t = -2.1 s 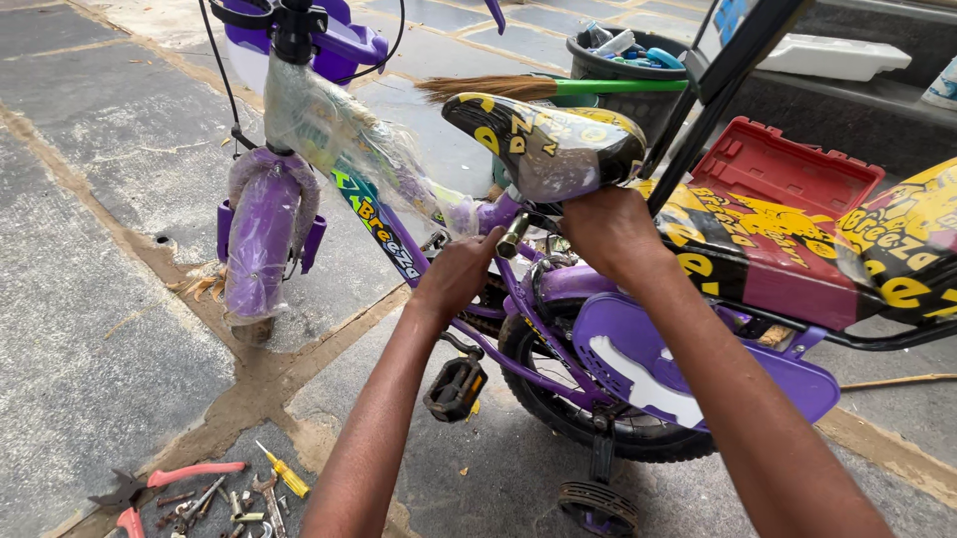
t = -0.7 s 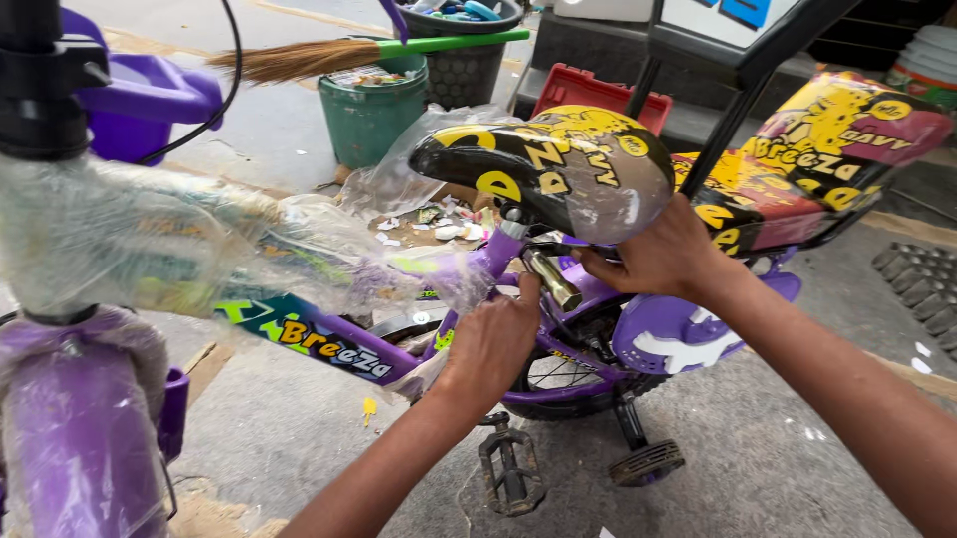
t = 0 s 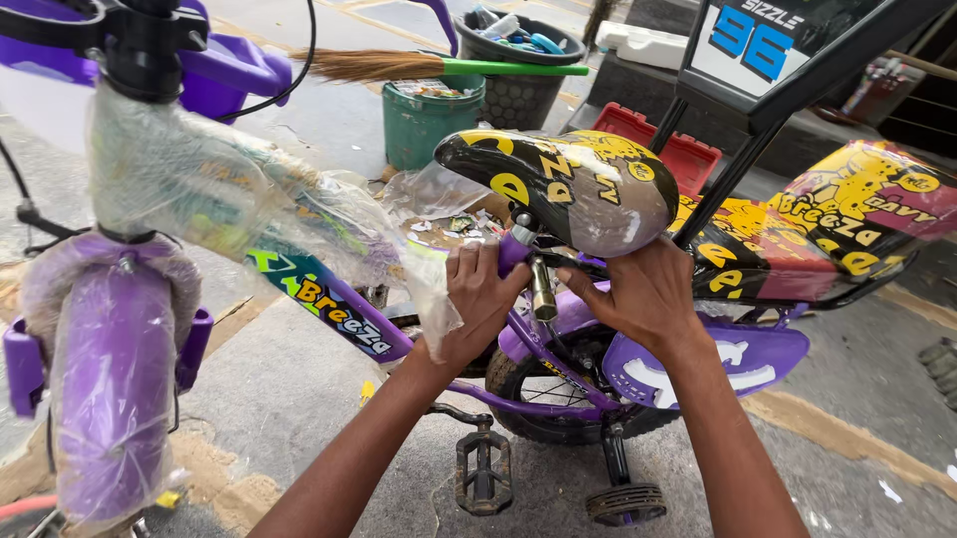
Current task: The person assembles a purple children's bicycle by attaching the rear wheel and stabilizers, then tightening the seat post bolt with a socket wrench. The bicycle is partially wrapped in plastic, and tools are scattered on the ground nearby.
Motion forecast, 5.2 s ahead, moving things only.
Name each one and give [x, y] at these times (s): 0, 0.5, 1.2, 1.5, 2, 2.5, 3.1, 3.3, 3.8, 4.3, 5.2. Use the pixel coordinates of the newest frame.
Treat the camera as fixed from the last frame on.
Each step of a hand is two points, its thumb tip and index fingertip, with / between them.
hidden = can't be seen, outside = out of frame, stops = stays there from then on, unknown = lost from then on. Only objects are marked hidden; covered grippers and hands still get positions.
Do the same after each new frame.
metal socket wrench with crossbar: [543, 290] [538, 297] [533, 307] [541, 308] [532, 294] [538, 287] [547, 313] [549, 308] [545, 308] [541, 308] [543, 286]
left hand: [507, 281]/[516, 270] [517, 293]/[516, 281] [510, 300]/[511, 273] [508, 301]/[515, 272] [524, 305]/[512, 278] [552, 331]/[508, 291] [548, 336]/[500, 308] [548, 333]/[492, 310] [540, 338]/[497, 313] [548, 382]/[514, 314] [555, 338]/[509, 313]
right hand: [561, 273]/[590, 251] [542, 351]/[543, 301] [523, 331]/[548, 288] [521, 319]/[549, 289] [455, 353]/[466, 323] [519, 332]/[506, 330] [569, 354]/[560, 341] [566, 350]/[557, 341] [562, 348]/[550, 342] [570, 337]/[559, 317] [526, 344]/[539, 305]

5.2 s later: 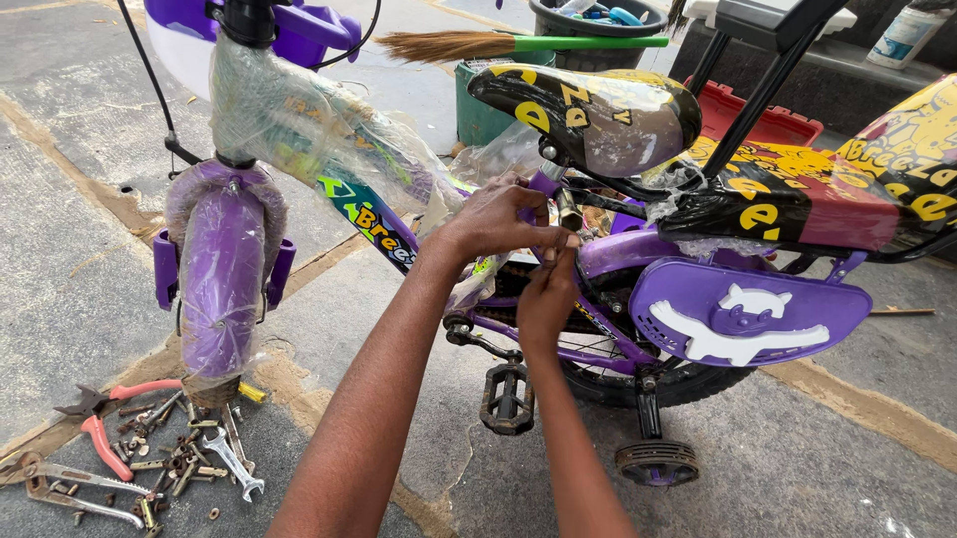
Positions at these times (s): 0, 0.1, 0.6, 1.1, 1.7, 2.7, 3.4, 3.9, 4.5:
metal socket wrench with crossbar: [567, 211] [571, 215] [577, 221] [572, 220] [573, 213] [579, 230] [573, 209] [580, 219] [585, 224]
left hand: [567, 246]/[533, 231] [565, 253]/[532, 227] [566, 172]/[535, 177] [553, 240]/[536, 153] [556, 249]/[535, 165] [569, 264]/[536, 174] [566, 251]/[536, 175] [579, 258]/[538, 175] [584, 258]/[543, 170]
right hand: [549, 264]/[563, 229] [534, 255]/[561, 227] [531, 237]/[512, 243] [525, 243]/[527, 231] [519, 235]/[510, 235] [601, 248]/[599, 241] [546, 242]/[530, 249] [529, 230]/[515, 236] [519, 234]/[513, 228]

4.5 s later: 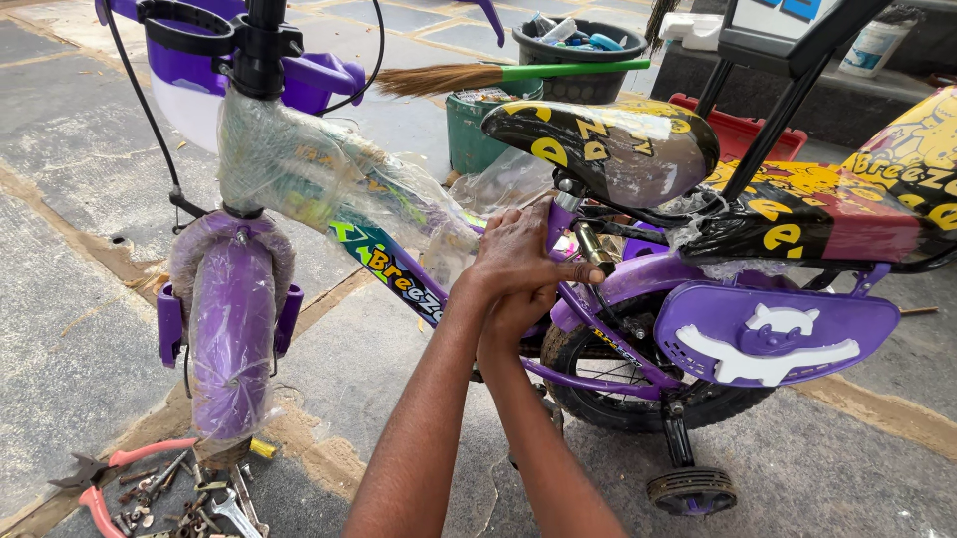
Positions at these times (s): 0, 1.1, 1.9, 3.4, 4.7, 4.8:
metal socket wrench with crossbar: [592, 250] [596, 245] [594, 242] [590, 244] [554, 343] [545, 350]
left hand: [598, 288]/[548, 200] [601, 268]/[550, 188] [595, 272]/[549, 190] [584, 227]/[543, 191] [493, 362]/[494, 356] [496, 373]/[499, 366]
right hand: [527, 264]/[521, 257] [538, 259]/[536, 253] [536, 258]/[533, 240] [563, 261]/[538, 287] [575, 375]/[579, 370] [571, 385]/[573, 379]

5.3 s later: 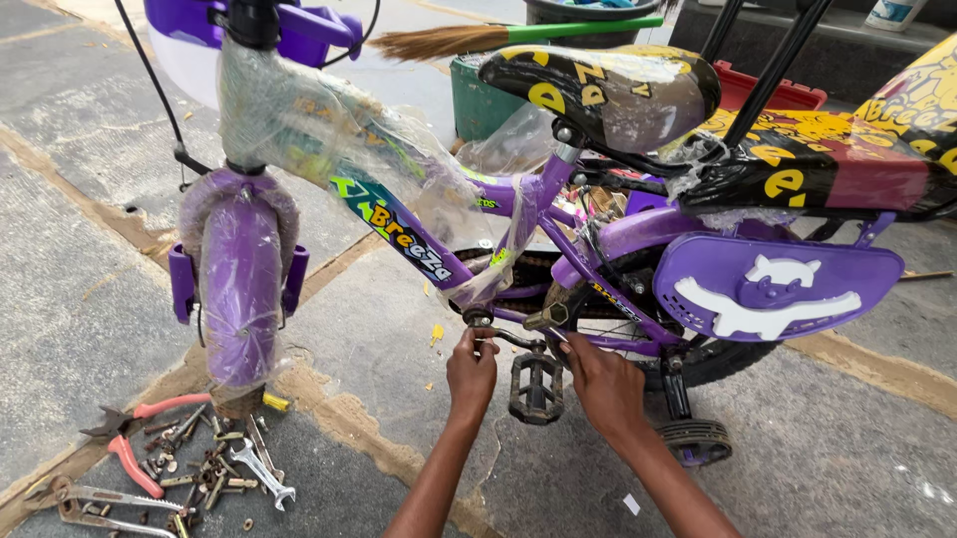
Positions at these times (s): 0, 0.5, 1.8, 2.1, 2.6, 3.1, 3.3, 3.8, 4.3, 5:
metal socket wrench with crossbar: [546, 318] [530, 333] [211, 495] [158, 513] [278, 425] [361, 372] [381, 374] [394, 368] [370, 350] [392, 340]
yellow-handled screwdriver: [274, 400] [274, 400] [274, 400] [298, 396] [339, 387] [389, 380] [394, 373] [404, 364] [431, 386] [408, 455]
left hand: [487, 339]/[491, 331] [497, 329]/[506, 329] [224, 499]/[242, 492] [179, 519]/[192, 506] [286, 440]/[284, 426] [351, 386]/[351, 364] [368, 387]/[372, 361] [382, 385]/[386, 372] [373, 369]/[377, 358] [380, 359]/[385, 352]
right hand: [567, 346]/[570, 333] [566, 356]/[567, 338] [266, 456]/[268, 453] [263, 425]/[257, 417] [359, 390]/[359, 384] [410, 388]/[408, 371] [418, 385]/[420, 378] [424, 368]/[424, 365] [431, 386]/[437, 379] [424, 362]/[428, 357]

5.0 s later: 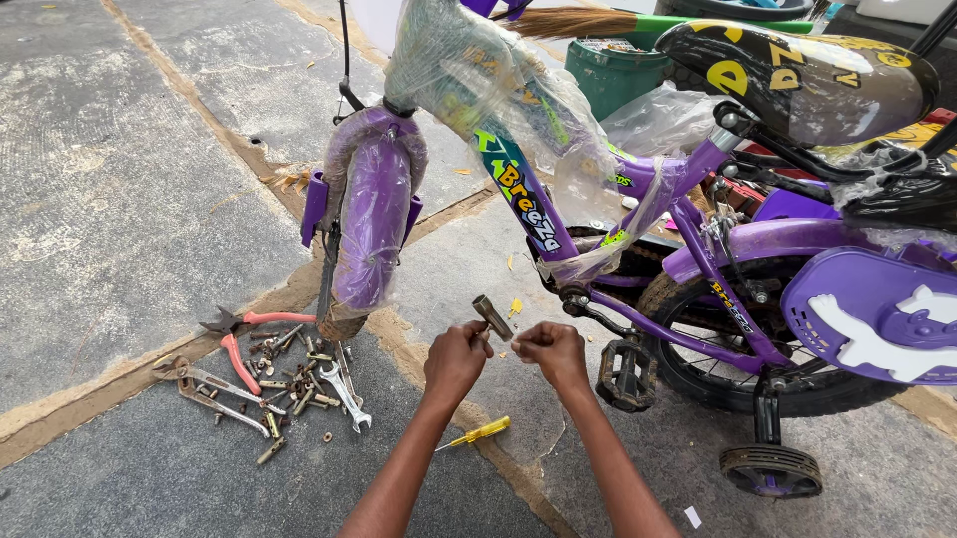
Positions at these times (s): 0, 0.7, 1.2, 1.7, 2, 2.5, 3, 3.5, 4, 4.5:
metal socket wrench with crossbar: [492, 317] [517, 312] [623, 235] [716, 205] [718, 217] [716, 218] [716, 213] [737, 220] [786, 228] [761, 232]
left hand: [481, 332]/[484, 327] [505, 344]/[516, 323] [613, 276]/[593, 237] [729, 240]/[721, 200] [715, 239]/[712, 225] [713, 174]/[678, 137] [707, 187]/[674, 171] [713, 149]/[699, 179] [741, 123]/[722, 150] [753, 173]/[717, 153]
right hand: [517, 345]/[521, 341] [517, 321]/[528, 297] [614, 252]/[604, 247] [700, 228]/[734, 188] [690, 227]/[701, 213] [695, 218]/[725, 207] [695, 207]/[693, 201] [729, 198]/[701, 189] [778, 212]/[753, 208] [741, 229]/[710, 229]

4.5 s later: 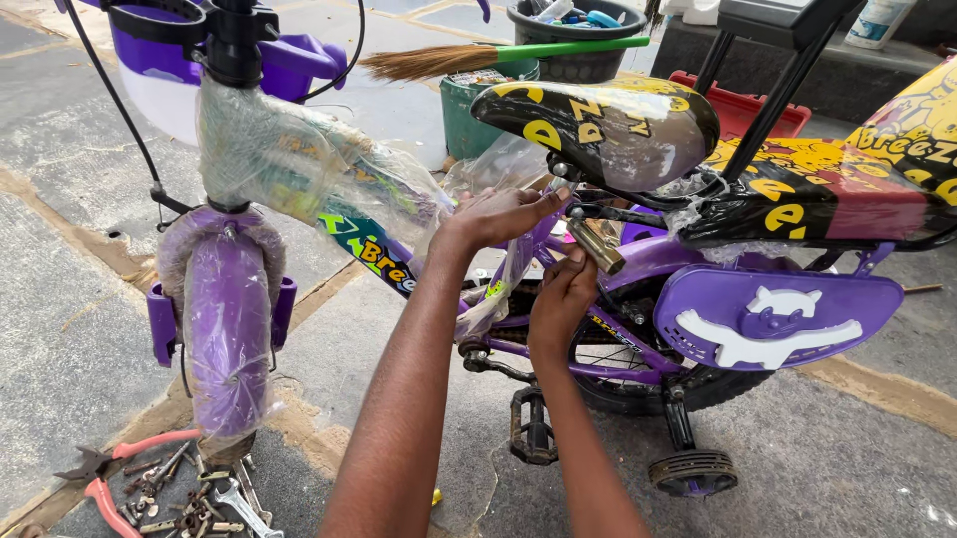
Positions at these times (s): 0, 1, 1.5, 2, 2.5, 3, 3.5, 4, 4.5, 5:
metal socket wrench with crossbar: [595, 247] [588, 233] [591, 232] [588, 227] [592, 227] [608, 191] [603, 243] [600, 226] [590, 228] [601, 227]
left hand: [570, 199]/[547, 180] [576, 252]/[526, 204] [572, 258]/[531, 209] [573, 259]/[528, 202] [569, 209]/[538, 212] [564, 195]/[552, 202] [568, 196]/[548, 177] [563, 194]/[548, 182] [566, 218]/[544, 186] [576, 226]/[543, 190]
right hand: [577, 248]/[556, 251] [552, 238]/[550, 242] [572, 230]/[549, 220] [557, 225]/[544, 228] [576, 221]/[548, 231] [580, 184]/[561, 191] [588, 243]/[565, 266] [580, 221]/[561, 233] [569, 215]/[545, 215] [578, 223]/[552, 222]

